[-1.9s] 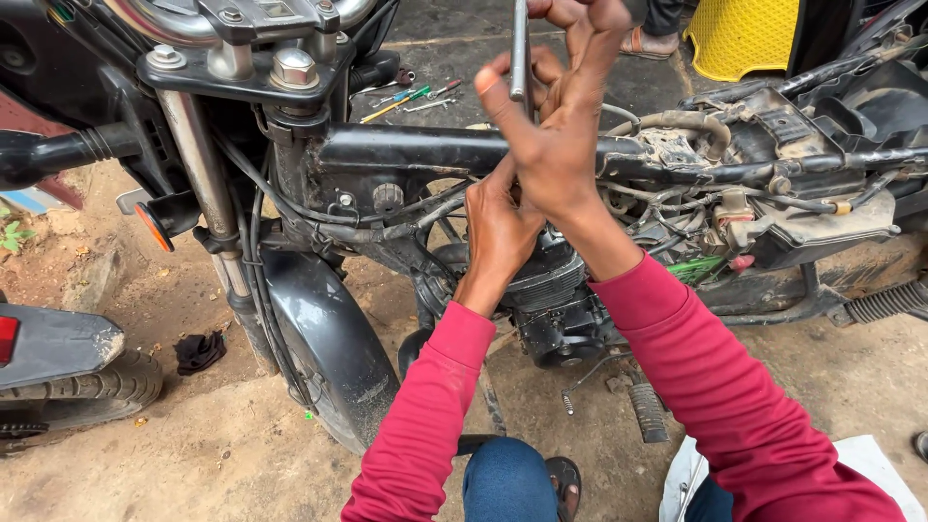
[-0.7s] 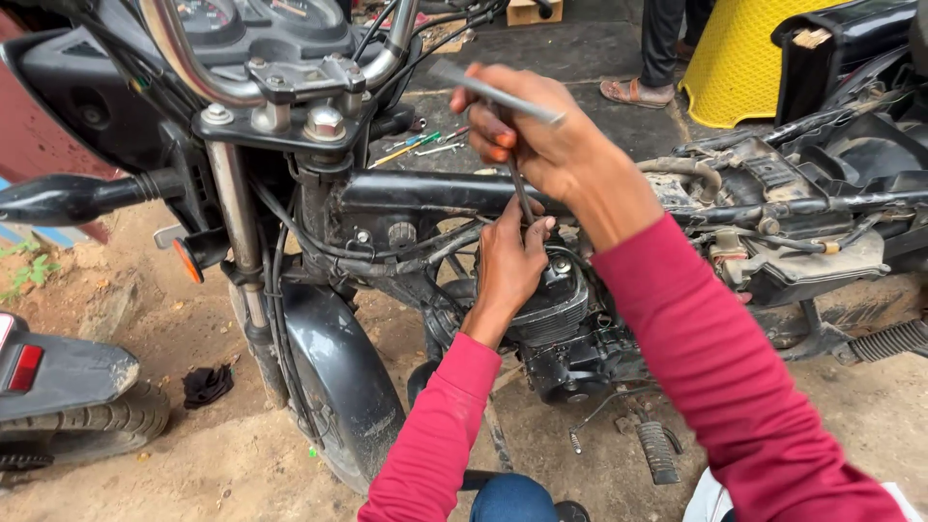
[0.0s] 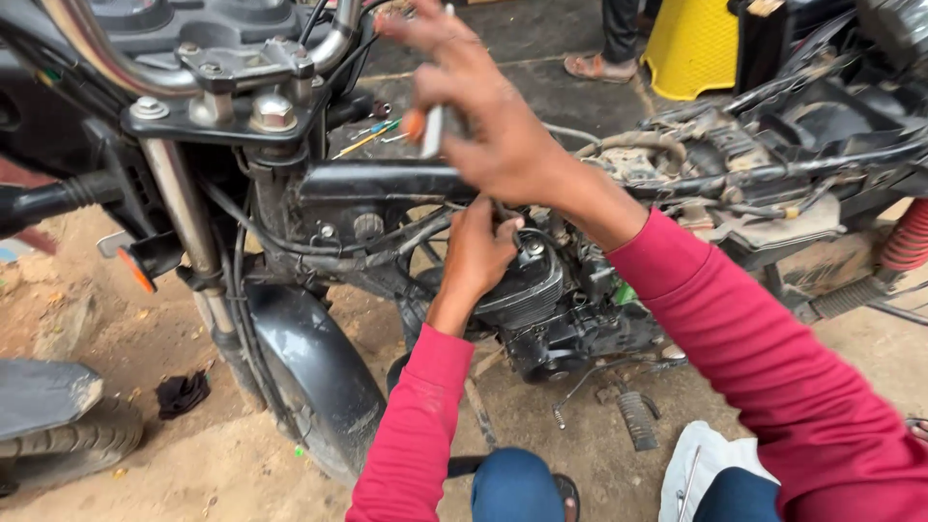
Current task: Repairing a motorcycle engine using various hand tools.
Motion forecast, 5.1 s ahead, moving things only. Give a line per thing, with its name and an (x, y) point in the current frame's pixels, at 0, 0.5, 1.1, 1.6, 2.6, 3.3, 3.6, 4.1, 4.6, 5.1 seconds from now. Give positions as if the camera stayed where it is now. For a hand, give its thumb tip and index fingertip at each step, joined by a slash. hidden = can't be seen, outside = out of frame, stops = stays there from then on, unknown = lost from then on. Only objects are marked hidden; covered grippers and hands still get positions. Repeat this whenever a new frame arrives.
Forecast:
T-handle socket wrench: (452, 130) (510, 152) (487, 138) (477, 143) (480, 151) (455, 150) (471, 160) (457, 167) (492, 158) (490, 176)
left hand: (514, 213)/(500, 214) (520, 238)/(516, 221) (519, 249)/(501, 244) (526, 245)/(508, 248) (523, 244)/(506, 248) (525, 243)/(511, 241) (522, 245)/(504, 246) (523, 243)/(509, 248) (527, 246)/(511, 251) (532, 251)/(517, 248)
right hand: (413, 132)/(425, 116) (435, 116)/(450, 113) (500, 8)/(465, 44) (379, 113)/(407, 81) (430, 60)/(409, 63) (418, 79)/(404, 101) (385, 72)/(413, 101) (370, 92)/(376, 122) (413, 118)/(411, 93) (425, 65)/(422, 126)

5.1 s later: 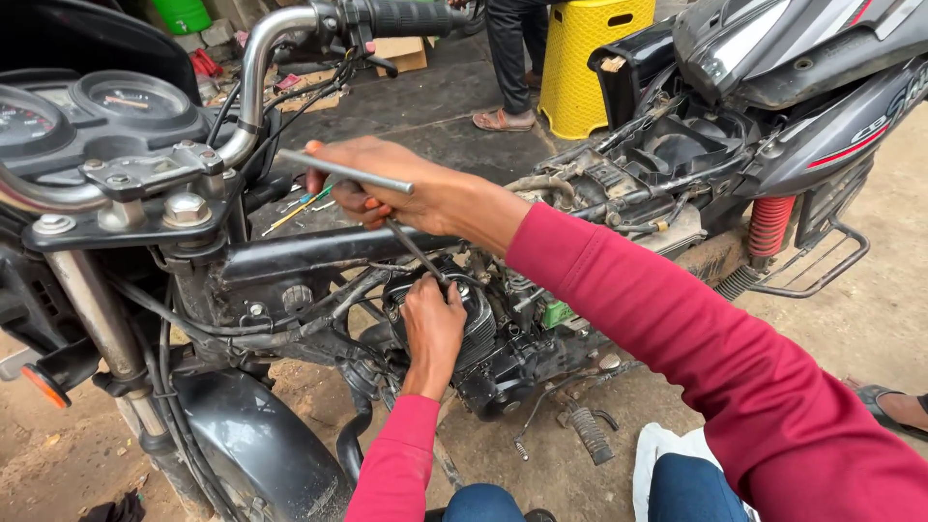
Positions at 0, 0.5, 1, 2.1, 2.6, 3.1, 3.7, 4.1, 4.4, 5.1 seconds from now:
T-handle socket wrench: (396, 229) (497, 216) (573, 350) outside outside (794, 471) (356, 260) (314, 219) (328, 234) (287, 223)
left hand: (455, 287)/(441, 288) (456, 298)/(445, 293) (449, 305)/(447, 291) (702, 440)/(703, 439) outside (691, 517)/(677, 483) (383, 280)/(372, 259) (342, 247)/(331, 251) (240, 237)/(193, 196) (307, 262)/(262, 176)
right hand: (310, 149)/(318, 199) (490, 144)/(484, 187) (619, 356)/(585, 354) outside outside (815, 481)/(830, 488) (346, 241)/(328, 217) (307, 211)/(280, 176) (299, 194)/(279, 163) (285, 190)/(293, 176)

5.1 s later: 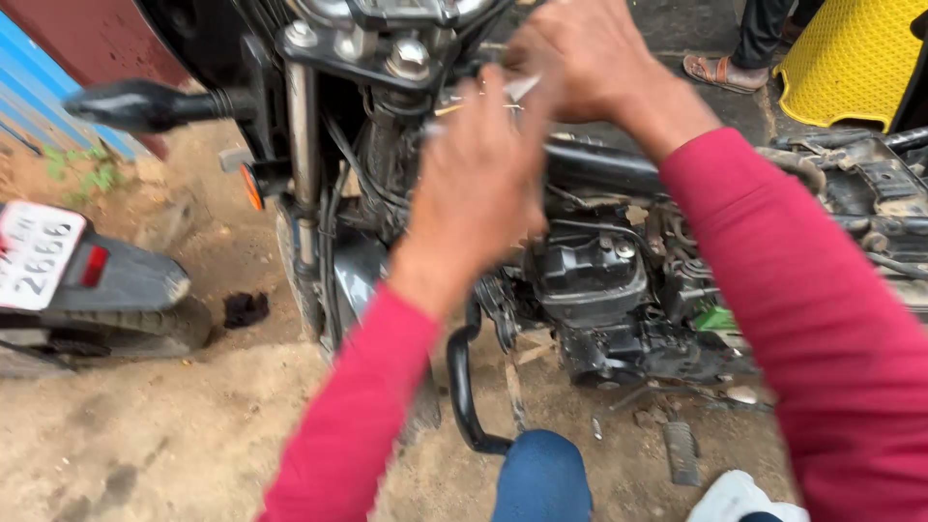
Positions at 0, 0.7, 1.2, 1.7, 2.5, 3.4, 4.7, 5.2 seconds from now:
T-handle socket wrench: (510, 109) (527, 122) (551, 136) (535, 131) (526, 134) (549, 162) (556, 147) (559, 150)
left hand: (511, 161)/(532, 44) (542, 202)/(535, 205) (556, 203)/(545, 212) (551, 207)/(531, 219) (551, 211)/(535, 218) stops
right hand: (518, 70)/(533, 56) (529, 32)/(512, 96) (498, 104)/(508, 125) (460, 102)/(486, 101) (534, 31)/(510, 73) (489, 97)/(503, 98) (503, 96)/(505, 109) unknown

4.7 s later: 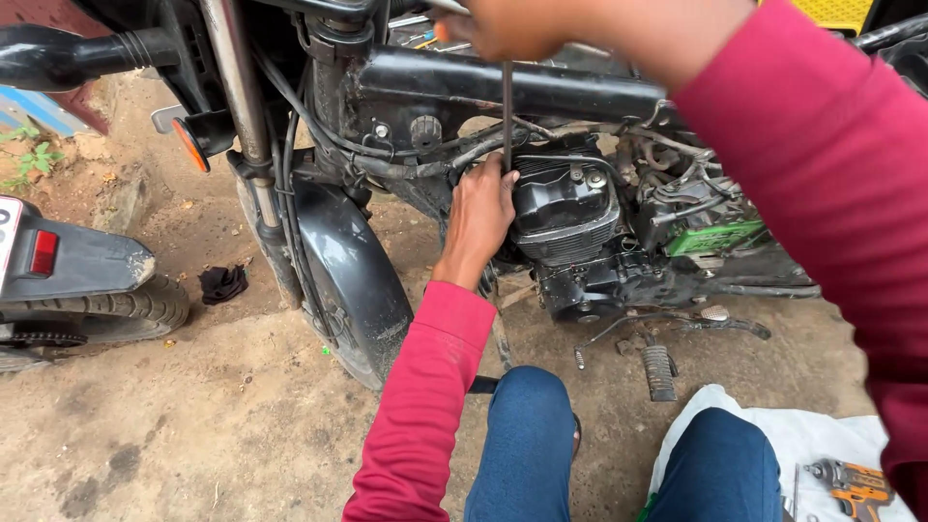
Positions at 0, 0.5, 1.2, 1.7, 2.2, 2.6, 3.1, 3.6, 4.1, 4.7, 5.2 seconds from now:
T-handle socket wrench: (508, 94) (516, 100) (446, 119) (516, 85) (493, 89) (492, 67) (538, 71) (691, 134) (807, 462) outside outside
left hand: (512, 172)/(504, 161) (514, 167)/(502, 169) (519, 171)/(516, 159) (518, 167)/(504, 167) (514, 161)/(503, 170) (520, 170)/(503, 172) (502, 199)/(501, 180) (512, 185)/(503, 181) (522, 175)/(505, 180) (521, 173)/(503, 170) (509, 180)/(499, 172)

